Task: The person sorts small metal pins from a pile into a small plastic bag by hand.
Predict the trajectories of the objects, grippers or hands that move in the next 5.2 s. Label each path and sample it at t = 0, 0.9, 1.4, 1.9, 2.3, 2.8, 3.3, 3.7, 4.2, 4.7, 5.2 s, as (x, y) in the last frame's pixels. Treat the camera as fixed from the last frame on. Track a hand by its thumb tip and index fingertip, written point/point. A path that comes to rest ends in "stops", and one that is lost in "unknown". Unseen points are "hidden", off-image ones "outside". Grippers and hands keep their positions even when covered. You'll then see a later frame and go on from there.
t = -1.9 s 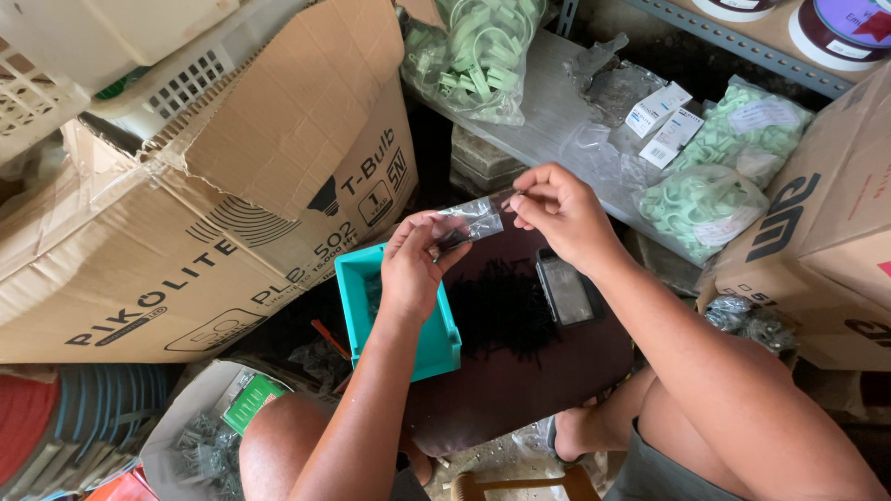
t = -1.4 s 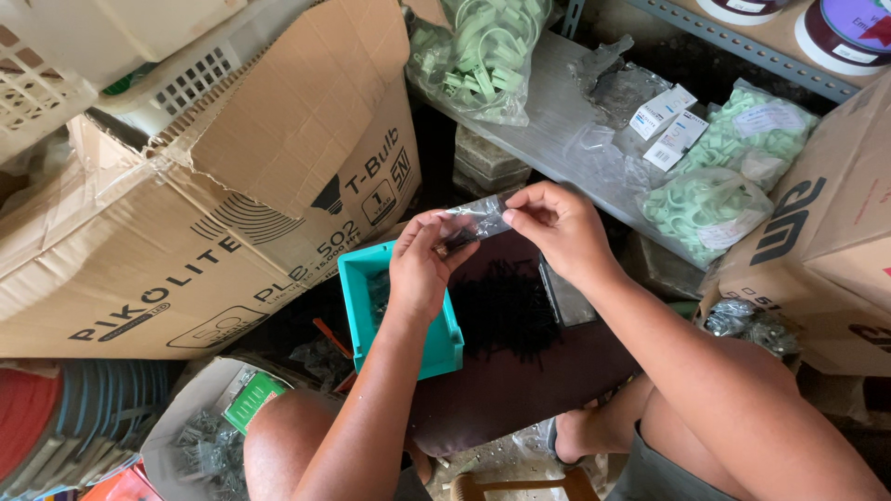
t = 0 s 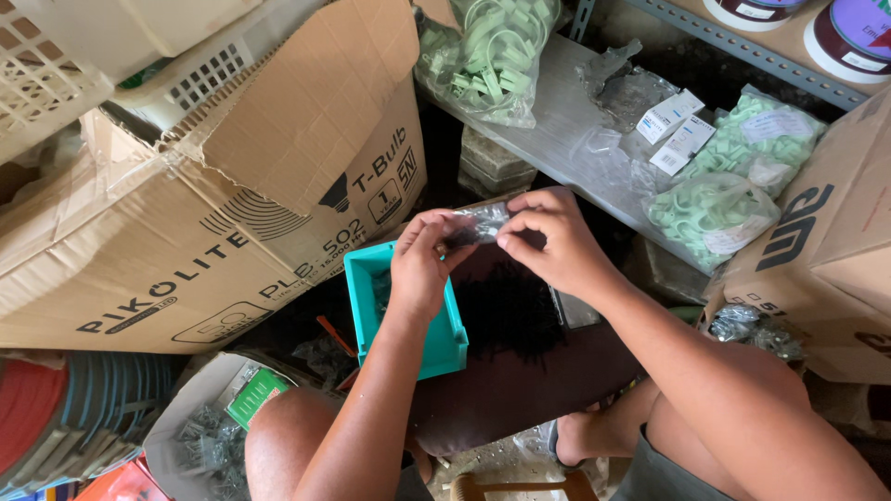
right hand: (503, 241)/(504, 234) (499, 303)/(492, 299) (488, 266)/(490, 269) (517, 220)/(512, 207) (524, 207)/(512, 198) (512, 220)/(508, 210) (494, 255)/(482, 228) (501, 243)/(498, 222) (504, 237)/(504, 228) (488, 293)/(488, 294) (484, 310)/(482, 313)

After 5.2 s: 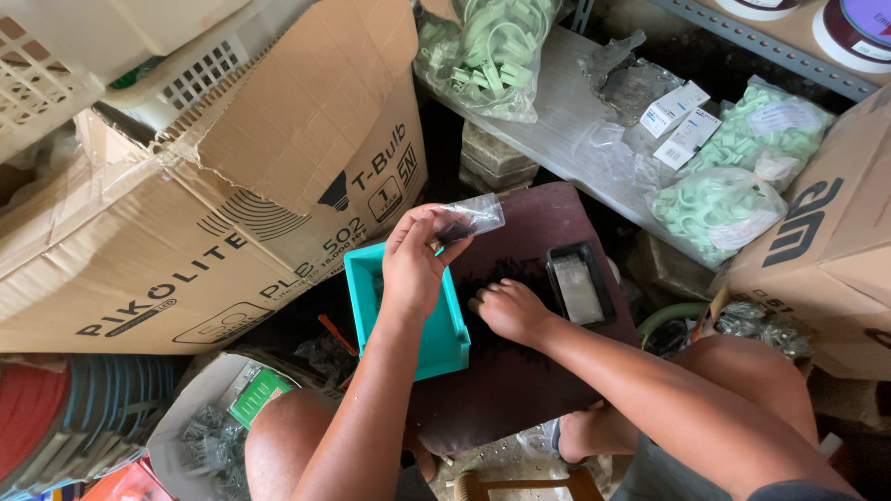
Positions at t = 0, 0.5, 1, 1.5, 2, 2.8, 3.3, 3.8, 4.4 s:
left hand: (427, 215)/(442, 211) (426, 213)/(439, 208) (435, 218)/(447, 212) (444, 215)/(458, 211) (444, 219)/(456, 214) (426, 214)/(439, 208) (428, 214)/(443, 209) (427, 214)/(440, 210) (446, 221)/(458, 216)
right hand: (486, 308)/(484, 311) (489, 243)/(488, 230) (505, 222)/(498, 206) (485, 251)/(469, 223) (489, 248)/(486, 229) (501, 294)/(502, 293) (493, 297)/(494, 296) (532, 201)/(531, 186) (493, 237)/(480, 212)

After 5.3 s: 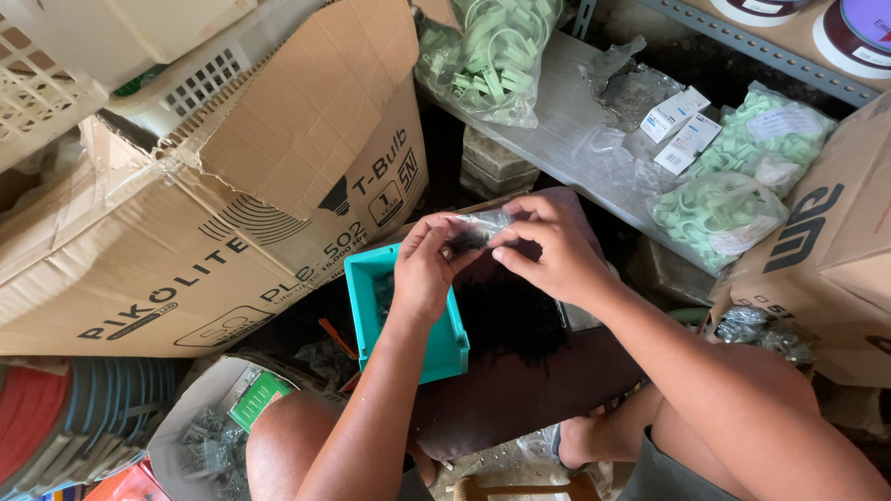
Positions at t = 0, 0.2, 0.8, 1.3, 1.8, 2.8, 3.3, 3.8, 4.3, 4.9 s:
small clear plastic bag of pins: (477, 230) (473, 227) (463, 220) (464, 222) (462, 220) (473, 235) (477, 227) (469, 223) stops
left hand: (441, 223)/(454, 219) (431, 221)/(445, 219) (422, 217)/(435, 215) (422, 219)/(435, 215) (420, 220)/(432, 216) (452, 226)/(461, 222) (442, 222)/(453, 218) (430, 222)/(442, 215) stops
right hand: (497, 253)/(493, 240) (506, 244)/(505, 236) (500, 309)/(498, 312) (503, 313)/(496, 306) (513, 223)/(511, 211) (499, 239)/(487, 220) (508, 227)/(504, 218) (487, 302)/(482, 302) (483, 303)/(472, 294) (515, 213)/(513, 204)

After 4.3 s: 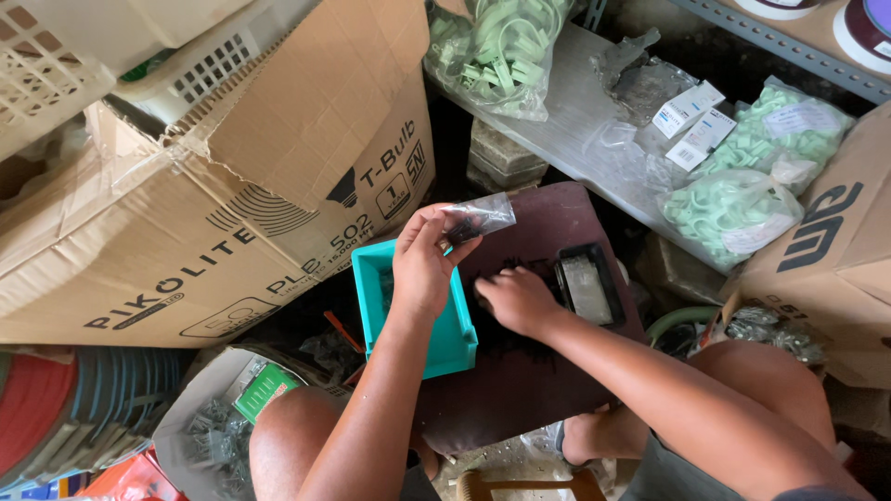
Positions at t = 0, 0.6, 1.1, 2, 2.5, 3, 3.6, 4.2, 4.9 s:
small clear plastic bag of pins: (479, 217) (478, 215) (492, 217) (502, 223) (513, 215) (523, 212) (525, 210) (503, 214) (469, 214)
left hand: (439, 215)/(453, 208) (437, 215)/(450, 208) (450, 219)/(463, 210) (469, 215)/(482, 209) (473, 208)/(485, 201) (484, 203)/(495, 197) (500, 206)/(503, 200) (464, 204)/(476, 202) (423, 214)/(439, 206)
right hand: (490, 300)/(479, 290) (529, 208)/(527, 199) (526, 214)/(526, 202) (512, 235)/(497, 209) (524, 234)/(523, 215) (531, 233)/(530, 206) (528, 230)/(521, 215) (533, 224)/(535, 219) (510, 315)/(512, 319)

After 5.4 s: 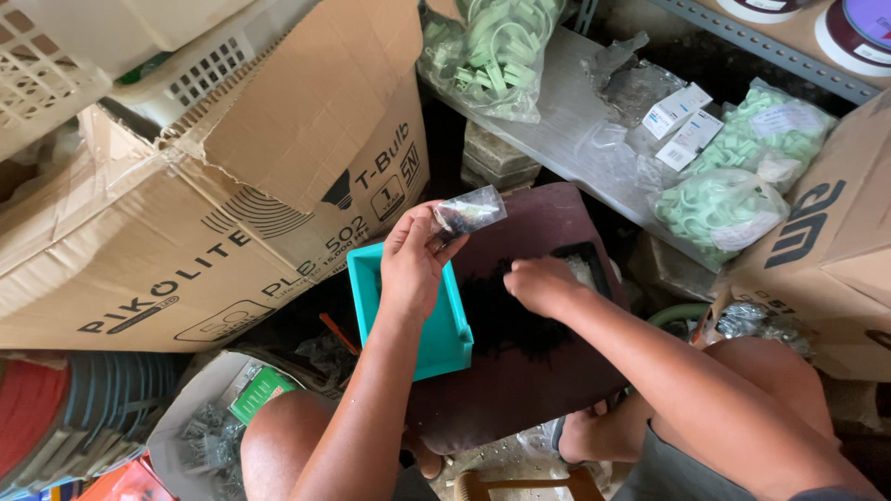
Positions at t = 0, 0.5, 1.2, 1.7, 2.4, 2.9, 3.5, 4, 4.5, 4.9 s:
small clear plastic bag of pins: (469, 213) (473, 218) (476, 223) (477, 222) (477, 224) (479, 229) (474, 222) (473, 223) (459, 234) (446, 242)
left hand: (423, 212)/(441, 204) (424, 216)/(438, 211) (430, 221)/(446, 215) (433, 221)/(448, 215) (446, 219)/(461, 213) (446, 218)/(465, 213) (432, 222)/(446, 211) (434, 226)/(445, 215) (419, 236)/(431, 225) (404, 248)/(418, 236)
right hand: (516, 287)/(520, 298) (532, 220)/(528, 210) (529, 211)/(529, 196) (526, 208)/(529, 188) (501, 223)/(493, 206) (480, 254)/(467, 225) (515, 219)/(514, 216) (507, 302)/(508, 297) (487, 276)/(494, 279) (497, 235)/(484, 215)

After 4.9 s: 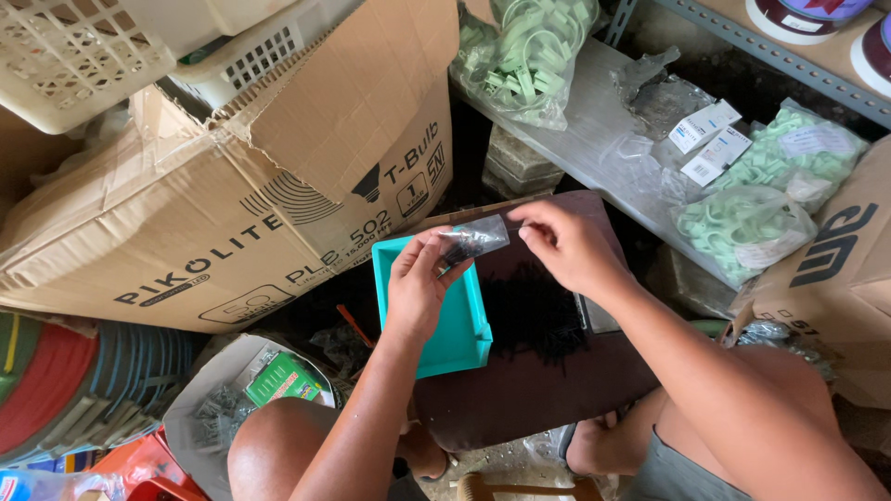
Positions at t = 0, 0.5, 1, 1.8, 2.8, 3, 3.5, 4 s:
small clear plastic bag of pins: (475, 238) (489, 237) (491, 236) (495, 241) (498, 243) (504, 243) (511, 241) (507, 232)
left hand: (433, 241)/(447, 231) (449, 238)/(464, 226) (459, 235)/(472, 226) (462, 236)/(474, 229) (462, 235)/(474, 234) (468, 237)/(482, 232) (473, 235)/(488, 230) (465, 231)/(478, 224)
right hand: (526, 233)/(514, 214) (528, 230)/(528, 219) (529, 232)/(510, 218) (518, 249)/(515, 236) (519, 327)/(518, 311) (517, 323)/(518, 318) (521, 306)/(518, 300) (560, 227)/(552, 218)

